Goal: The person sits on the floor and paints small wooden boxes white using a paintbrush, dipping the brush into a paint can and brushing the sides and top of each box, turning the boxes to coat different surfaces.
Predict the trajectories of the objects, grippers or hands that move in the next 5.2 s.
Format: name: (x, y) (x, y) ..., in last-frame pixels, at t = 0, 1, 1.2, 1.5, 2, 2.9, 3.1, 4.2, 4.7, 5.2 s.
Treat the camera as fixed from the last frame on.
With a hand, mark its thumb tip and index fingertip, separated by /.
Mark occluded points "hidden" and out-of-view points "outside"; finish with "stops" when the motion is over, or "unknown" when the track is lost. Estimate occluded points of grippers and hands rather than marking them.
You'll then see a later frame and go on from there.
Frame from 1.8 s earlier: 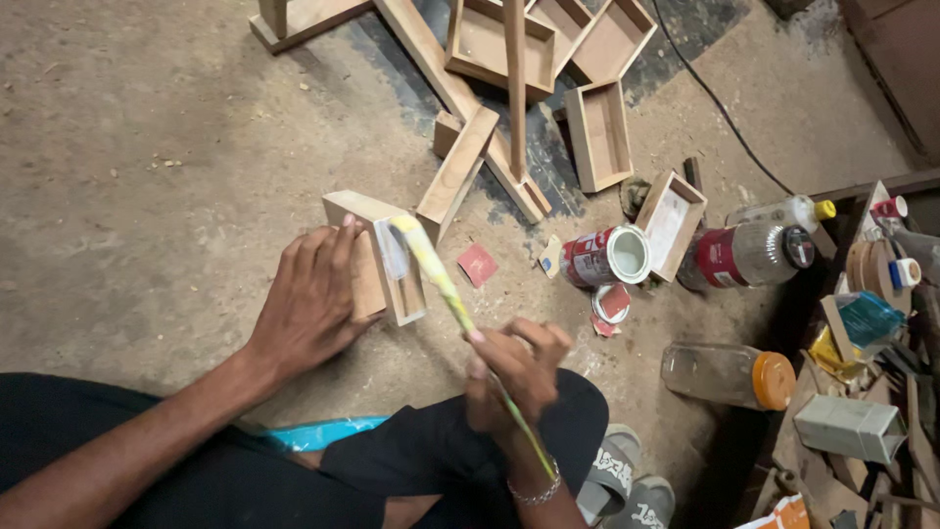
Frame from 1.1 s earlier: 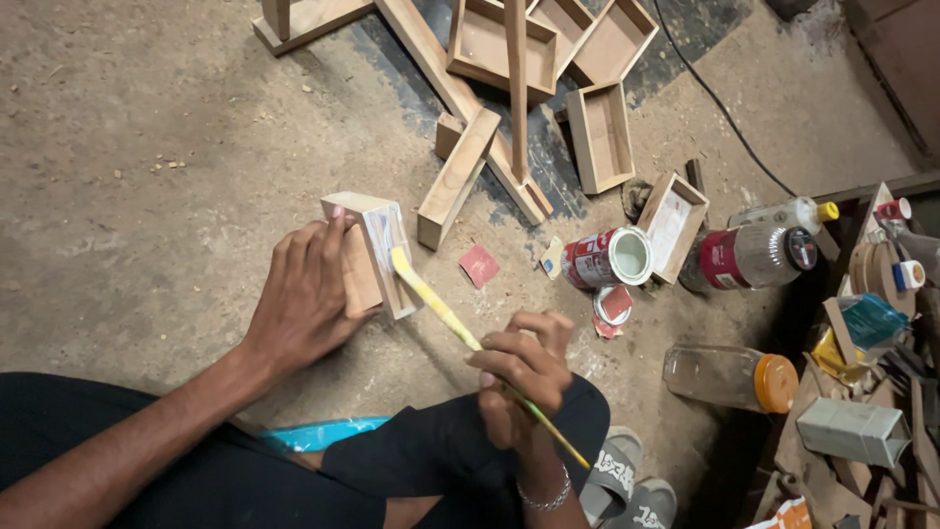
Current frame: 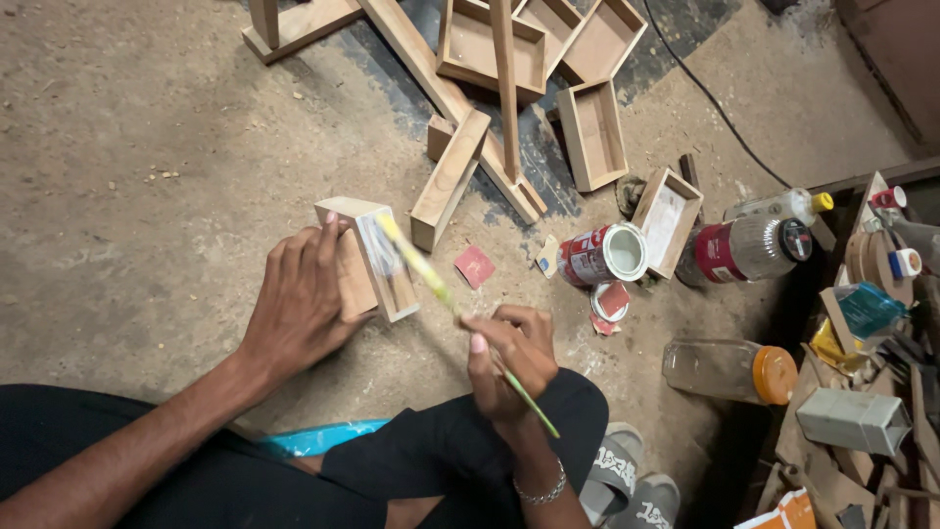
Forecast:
yellow-green paintbrush: (466, 322) (454, 346) (472, 349) (436, 321) (467, 349) (478, 372) (456, 344) (477, 357) (455, 323) (448, 318)
small wooden box with pedestal base, partly painted white: (366, 259) (359, 255) (363, 254) (362, 254) (361, 254) (356, 249) (352, 246) (347, 240) (357, 246) (363, 252)
left hand: (370, 312)/(333, 213) (365, 307)/(320, 206) (370, 314)/(325, 204) (365, 310)/(324, 206) (363, 308)/(328, 209) (363, 300)/(312, 198) (367, 298)/(306, 194) (351, 295)/(300, 188) (345, 296)/(312, 195) (340, 301)/(323, 204)
right hand: (477, 335)/(469, 318) (466, 354)/(457, 341) (478, 356)/(471, 340) (436, 337)/(444, 327) (466, 359)/(464, 343) (473, 376)/(474, 366) (455, 353)/(457, 345) (477, 363)/(474, 350) (455, 340)/(460, 324) (450, 334)/(452, 319)

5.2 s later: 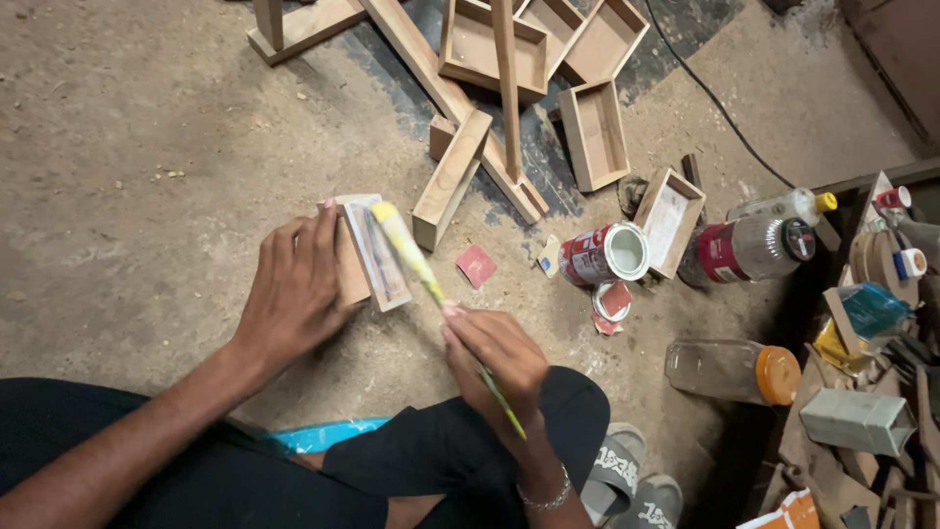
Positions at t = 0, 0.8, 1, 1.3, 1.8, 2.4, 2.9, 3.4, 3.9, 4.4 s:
yellow-green paintbrush: (449, 316) (460, 331) (446, 334) (450, 321) (505, 304) (514, 293) (483, 314) (394, 367) (387, 385) (392, 383)
small wooden box with pedestal base, partly painted white: (366, 251) (367, 256) (367, 257) (368, 257) (368, 255) (345, 249) (315, 238) (343, 254) (354, 259) (352, 258)
left hand: (343, 300)/(326, 203) (351, 296)/(335, 208) (358, 309)/(338, 210) (354, 309)/(337, 212) (371, 309)/(326, 209) (343, 277)/(323, 265) (335, 273)/(310, 261) (353, 275)/(350, 261) (371, 288)/(366, 271) (366, 285)/(365, 274)
right hand: (451, 331)/(454, 316) (460, 348)/(465, 334) (446, 348)/(445, 334) (452, 340)/(453, 325) (525, 318)/(514, 300) (537, 310)/(528, 292) (489, 319)/(487, 306) (406, 380)/(405, 363) (397, 392)/(395, 377) (399, 392)/(398, 381)

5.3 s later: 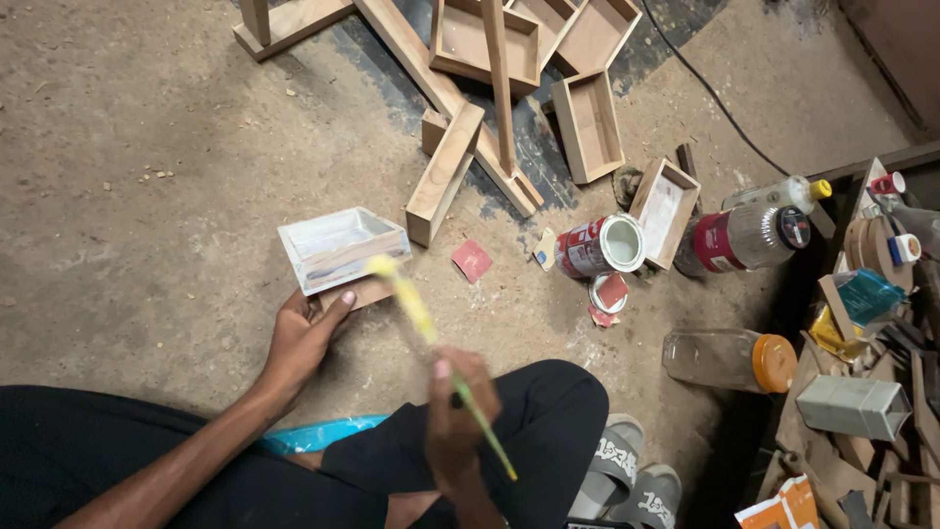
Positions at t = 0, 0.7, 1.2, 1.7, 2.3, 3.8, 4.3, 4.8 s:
yellow-green paintbrush: (444, 360) (473, 349) (490, 335) (459, 338) (463, 347) (458, 348) (418, 353) (352, 394)
right hand: (437, 365)/(430, 359) (465, 354)/(464, 338) (489, 345)/(487, 327) (467, 347)/(468, 328) (463, 352)/(462, 336) (450, 354)/(456, 337) (420, 360)/(416, 347) (357, 404)/(356, 387)

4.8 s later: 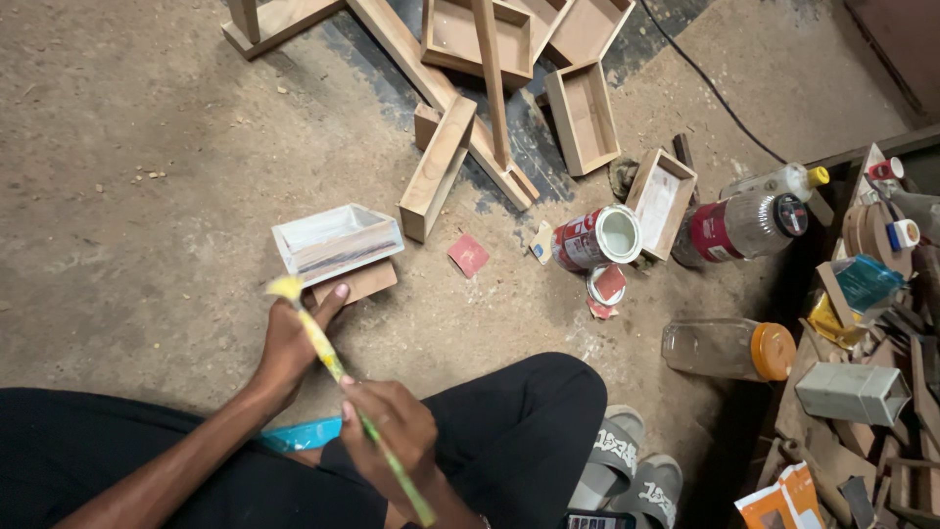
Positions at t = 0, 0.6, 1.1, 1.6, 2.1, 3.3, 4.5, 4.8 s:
yellow-green paintbrush: (350, 391) (460, 327) (408, 316) (447, 302) (457, 282) (437, 323) (464, 347) (424, 282)
small wooden box with pedestal base, partly painted white: (341, 250) (332, 242) (323, 243) (332, 245) (334, 243) (327, 239) (321, 235) (314, 230)
left hand: (346, 286)/(342, 276) (322, 264)/(323, 255) (319, 262)/(301, 255) (328, 258)/(291, 220) (320, 245)/(301, 217) (313, 242)/(291, 213) (302, 236)/(277, 209) (293, 230)/(266, 204)
right hand: (355, 401)/(354, 384) (468, 351)/(466, 327) (416, 344)/(416, 321) (455, 324)/(457, 301) (458, 305)/(456, 282) (438, 337)/(427, 323) (472, 366)/(456, 350) (424, 300)/(416, 276)

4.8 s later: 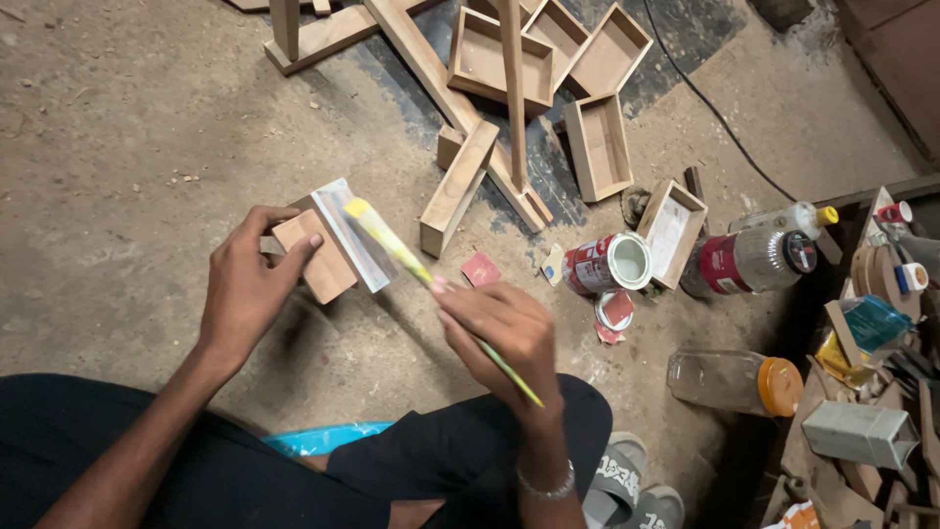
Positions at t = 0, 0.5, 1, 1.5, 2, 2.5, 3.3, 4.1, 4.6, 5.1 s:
yellow-green paintbrush: (442, 295) (488, 334) (474, 279) (460, 290) (443, 304) (458, 307) (454, 314) (448, 289) (456, 300) (443, 300)
small wooden box with pedestal base, partly painted white: (335, 240) (309, 221) (309, 220) (305, 218) (325, 231) stops
left hand: (316, 239)/(291, 211) (284, 223)/(248, 203) (314, 239)/(275, 202) (318, 241)/(254, 202) (338, 263)/(275, 232) (332, 262)/(269, 230) stops
right hand: (440, 313)/(435, 289) (484, 341)/(478, 322) (500, 291)/(481, 278) (475, 307)/(469, 294) (454, 312)/(451, 304) (456, 306)/(456, 300) (449, 310)/(449, 306) (453, 296)/(451, 285) (449, 297)/(449, 292) (448, 308)/(447, 298)

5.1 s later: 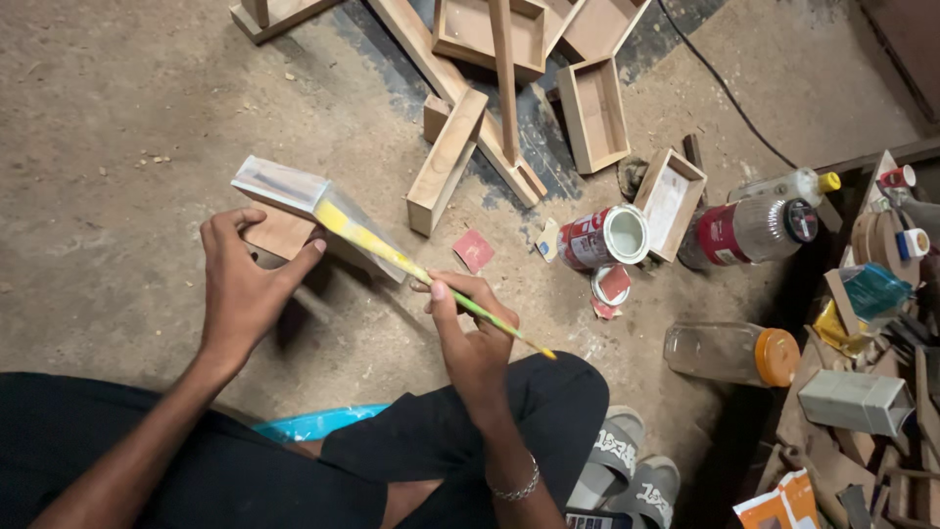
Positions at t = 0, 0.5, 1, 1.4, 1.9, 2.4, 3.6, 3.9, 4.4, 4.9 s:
yellow-green paintbrush: (433, 281) (453, 289) (470, 287) (443, 262) (453, 268) (472, 272) (453, 274) (434, 274) (464, 280) (450, 284)
left hand: (317, 250)/(254, 215) (313, 246)/(249, 215) (312, 248)/(247, 215) (312, 247)/(247, 215) (315, 246)/(249, 214) (324, 246)/(267, 208) (290, 230)/(291, 194) (303, 237)/(299, 203) (319, 251)/(322, 215) (315, 248)/(316, 212)
right hand: (439, 289)/(437, 279) (443, 286)/(443, 283) (465, 284)/(468, 283) (454, 275)/(447, 262) (461, 276)/(457, 262) (469, 270)/(466, 266) (458, 290)/(457, 260) (438, 293)/(437, 268) (463, 303)/(464, 280) (449, 302)/(448, 280)

